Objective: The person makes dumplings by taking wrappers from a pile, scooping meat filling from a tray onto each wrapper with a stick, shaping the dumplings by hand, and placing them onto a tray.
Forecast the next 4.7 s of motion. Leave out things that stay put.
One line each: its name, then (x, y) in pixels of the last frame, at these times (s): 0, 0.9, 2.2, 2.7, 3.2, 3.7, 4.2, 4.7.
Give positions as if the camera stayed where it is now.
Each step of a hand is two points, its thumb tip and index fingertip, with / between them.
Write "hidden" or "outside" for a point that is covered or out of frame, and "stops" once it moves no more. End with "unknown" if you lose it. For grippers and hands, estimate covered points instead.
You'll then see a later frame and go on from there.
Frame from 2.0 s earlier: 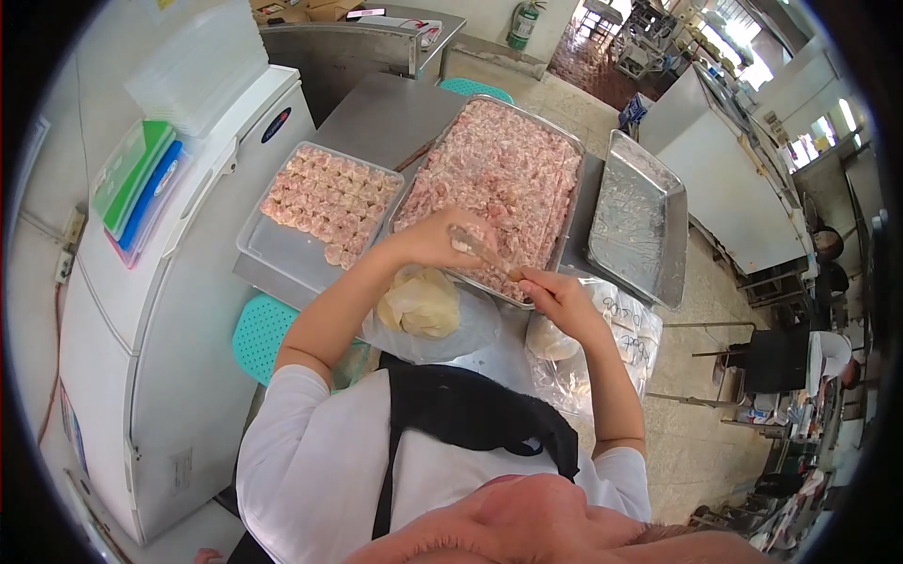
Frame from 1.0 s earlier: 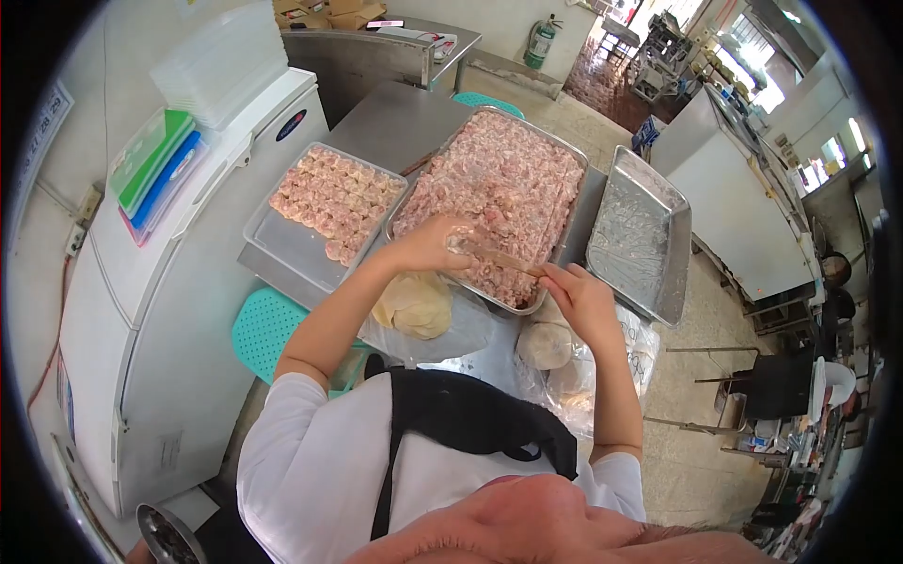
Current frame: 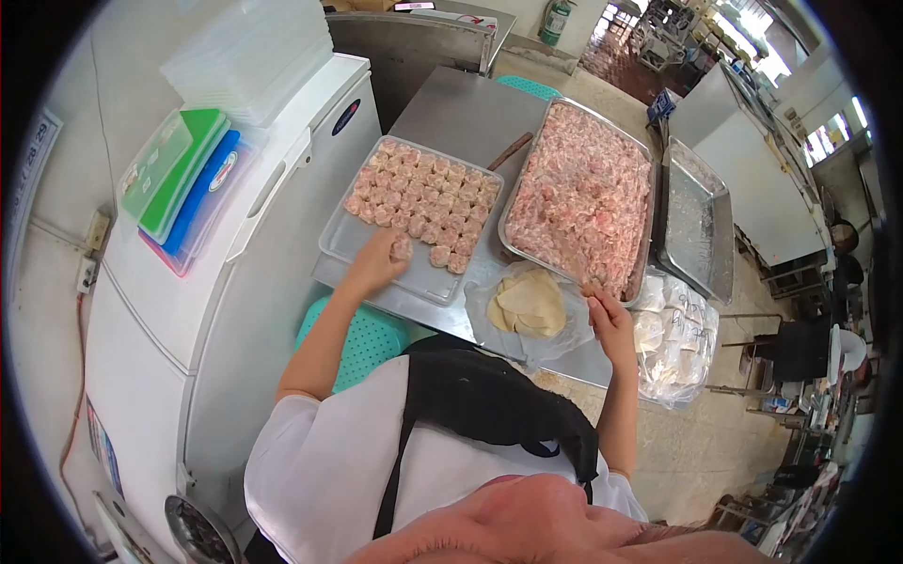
wooden filling stick: (576, 275) (666, 282) (611, 259) (594, 276) (640, 254) (598, 282) (561, 271) (602, 237)
meat dumpling in round wrapper: hidden hidden hidden (546, 283) (556, 212) (551, 301) (527, 284) (587, 216)
left hand: (404, 260)/(398, 224) (467, 266)/(482, 232) (554, 281)/(556, 282) (552, 262)/(556, 263) (547, 186)/(554, 183) (558, 295)/(562, 294) (524, 263)/(532, 259) (559, 186)/(581, 187)
right hand: (590, 297)/(584, 289) (683, 280)/(690, 287) (624, 263)/(630, 264) (607, 272)/(604, 277) (646, 251)/(652, 250) (608, 282)/(615, 288) (580, 267)/(589, 274) (619, 251)/(611, 250)

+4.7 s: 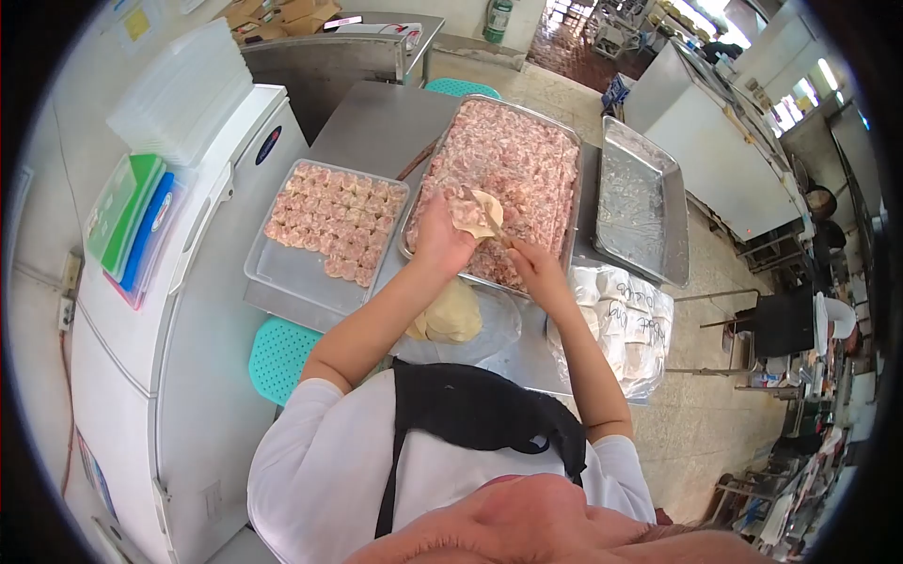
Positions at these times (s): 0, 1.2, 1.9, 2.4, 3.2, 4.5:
wooden filling stick: (498, 233) (492, 261) (516, 255) (541, 239) (552, 242) (496, 269)
meat dumpling in round wrapper: (477, 213) (419, 234) (475, 231) (488, 226) (503, 225) (447, 253)
left hand: (439, 187)/(469, 184) (433, 243)/(420, 199) (490, 246)/(487, 224) (501, 245)/(486, 207) (519, 248)/(513, 216) (468, 282)/(470, 257)
right hand: (518, 246)/(513, 246) (516, 263)/(516, 274) (540, 266)/(535, 253) (569, 252)/(568, 244) (580, 251)/(577, 243) (529, 288)/(525, 275)

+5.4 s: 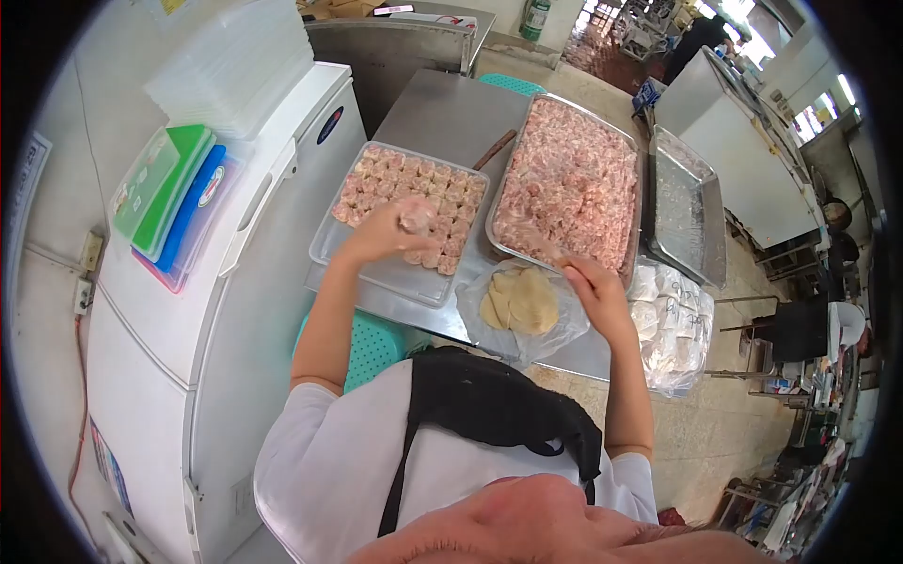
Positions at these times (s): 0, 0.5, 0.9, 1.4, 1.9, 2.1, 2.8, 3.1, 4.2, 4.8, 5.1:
wooden filling stick: (550, 251) (604, 287) (614, 270) (628, 279) (620, 272) (623, 275) (599, 279) (617, 278) (604, 247) (629, 261) (605, 260)
meat dumpling in round wrapper: (415, 217) (395, 252) hidden hidden hidden hidden hidden hidden hidden hidden hidden
meat dumpling in round wrapper: hidden hidden hidden hidden (546, 291) (554, 298) (563, 298) (557, 302) (579, 220) (603, 230) (584, 238)
left hand: (434, 249)/(434, 222) (401, 258)/(384, 221) (408, 255)/(402, 212) (552, 302)/(556, 283) (553, 277)/(548, 279) (556, 278)/(554, 280) (570, 285)/(572, 284) (568, 288)/(569, 285) (552, 181)/(579, 178) (617, 237)/(617, 186) (595, 259)/(605, 236)
right hand: (566, 270)/(562, 258) (617, 292)/(609, 283) (636, 295)/(631, 288) (629, 278)/(635, 282) (625, 270)/(629, 272) (628, 276)/(633, 276) (606, 279)/(611, 281) (622, 276)/(621, 280) (623, 267)/(621, 254) (650, 268)/(634, 262) (625, 275)/(617, 262)

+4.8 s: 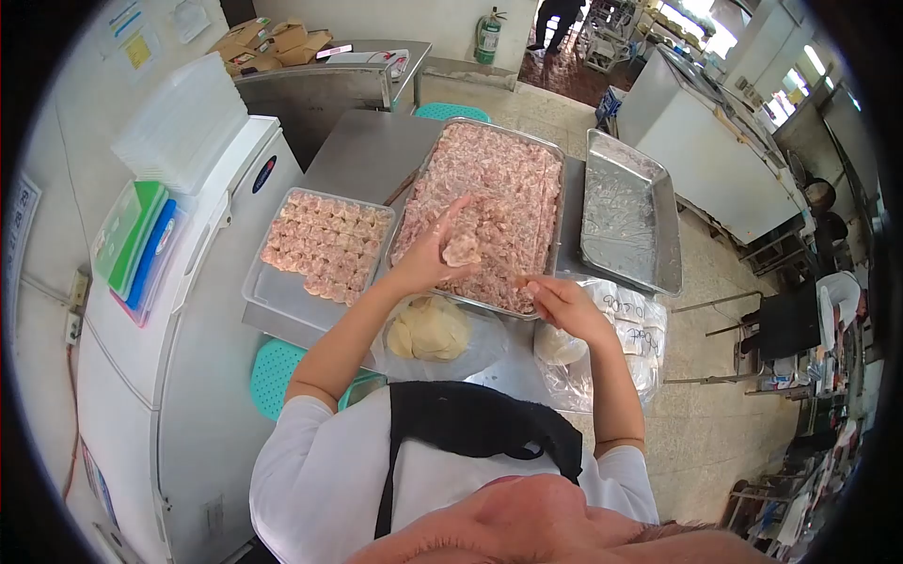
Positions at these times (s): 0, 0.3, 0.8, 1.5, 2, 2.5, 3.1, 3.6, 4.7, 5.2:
wooden filling stick: (508, 281) (488, 282) (506, 262) (512, 265) (512, 277) (533, 282) (543, 294) (538, 306) (535, 311) (505, 278)
meat dumpling in round wrapper: (460, 251) (455, 261) (456, 244) (463, 254) (349, 250) (298, 287) hidden hidden hidden hidden
meat dumpling in round wrapper: hidden hidden hidden hidden hidden hidden hidden (447, 336) (426, 253) (461, 250)
left hand: (477, 257)/(474, 201) (468, 282)/(481, 256) (470, 257)/(464, 232) (478, 277)/(476, 247) (365, 260)/(358, 234) (306, 291)/(286, 253) (410, 307)/(415, 283) (462, 327)/(459, 320) (392, 225)/(425, 219) (427, 212)/(467, 217)
right hand: (531, 285)/(518, 281) (511, 295)/(506, 283) (535, 276)/(533, 267) (545, 280)/(543, 266) (537, 295)/(533, 285) (538, 300)/(535, 288) (567, 297)/(570, 299) (541, 307)/(557, 310) (555, 314)/(574, 320) (533, 293)/(536, 285)

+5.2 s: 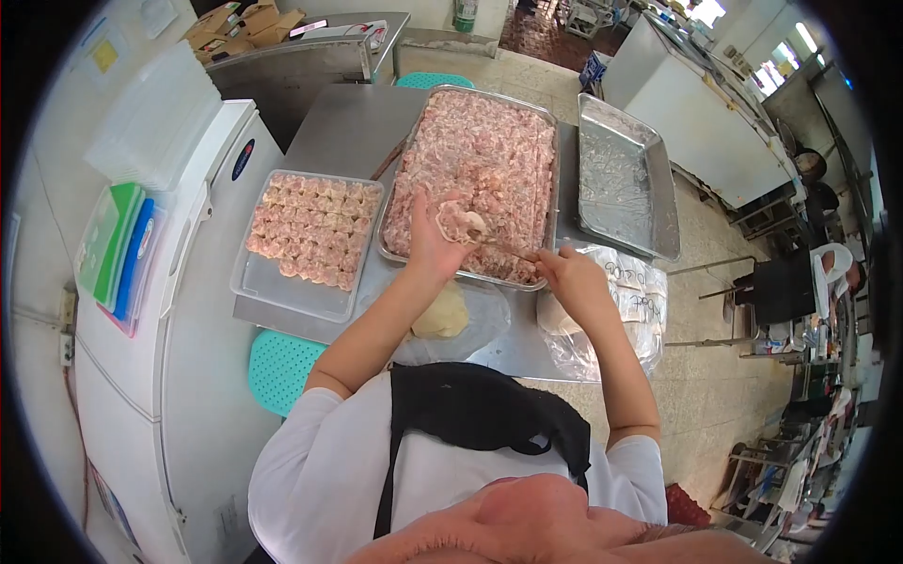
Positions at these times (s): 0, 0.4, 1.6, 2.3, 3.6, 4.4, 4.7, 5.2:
wooden filling stick: (508, 250) (520, 221) (535, 250) (536, 247) (482, 274) (544, 279) (545, 279) (531, 271)
meat dumpling in round wrapper: (460, 223) (472, 212) (498, 237) (485, 237) (269, 263) hidden hidden hidden
left hand: (421, 185)/(464, 188) (481, 221)/(483, 196) (514, 256)/(510, 228) (498, 257)/(492, 232) (279, 266)/(263, 232) (434, 315)/(438, 294) (436, 313)/(429, 302) (433, 313)/(425, 302)
right hand: (538, 264)/(540, 256) (560, 244)/(555, 245) (562, 260)/(554, 250) (566, 266)/(562, 255) (495, 302)/(497, 283) (571, 277)/(574, 280) (570, 279)/(572, 281) (550, 269)/(558, 274)

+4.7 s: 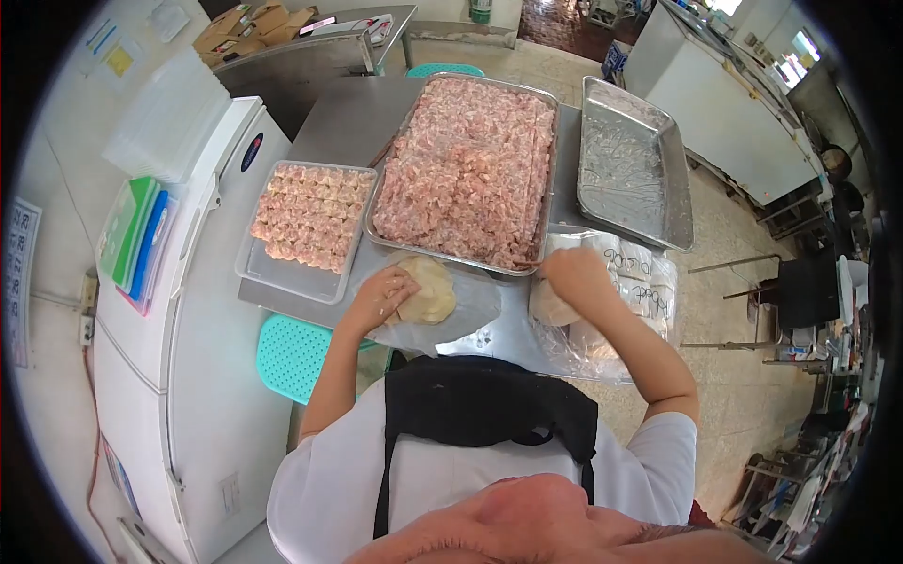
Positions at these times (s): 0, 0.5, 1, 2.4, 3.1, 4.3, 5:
wooden filling stick: (531, 264) (516, 256) (471, 256) (444, 259) (467, 225) (536, 228) (505, 213)
meat dumpling in round wrapper: hidden hidden (387, 280) (366, 237) (425, 203) (492, 220) (448, 199)
left hand: (416, 296)/(411, 285) (414, 296)/(408, 285) (391, 265)/(390, 265) (348, 219)/(366, 212) (394, 172)/(428, 162) (500, 236)/(501, 183) (464, 217)/(456, 194)
right hand: (558, 264)/(560, 266) (536, 254)/(547, 260) (490, 256)/(499, 260) (437, 284)/(446, 291) (495, 255)/(498, 243) (568, 247)/(563, 239) (542, 227)/(538, 221)

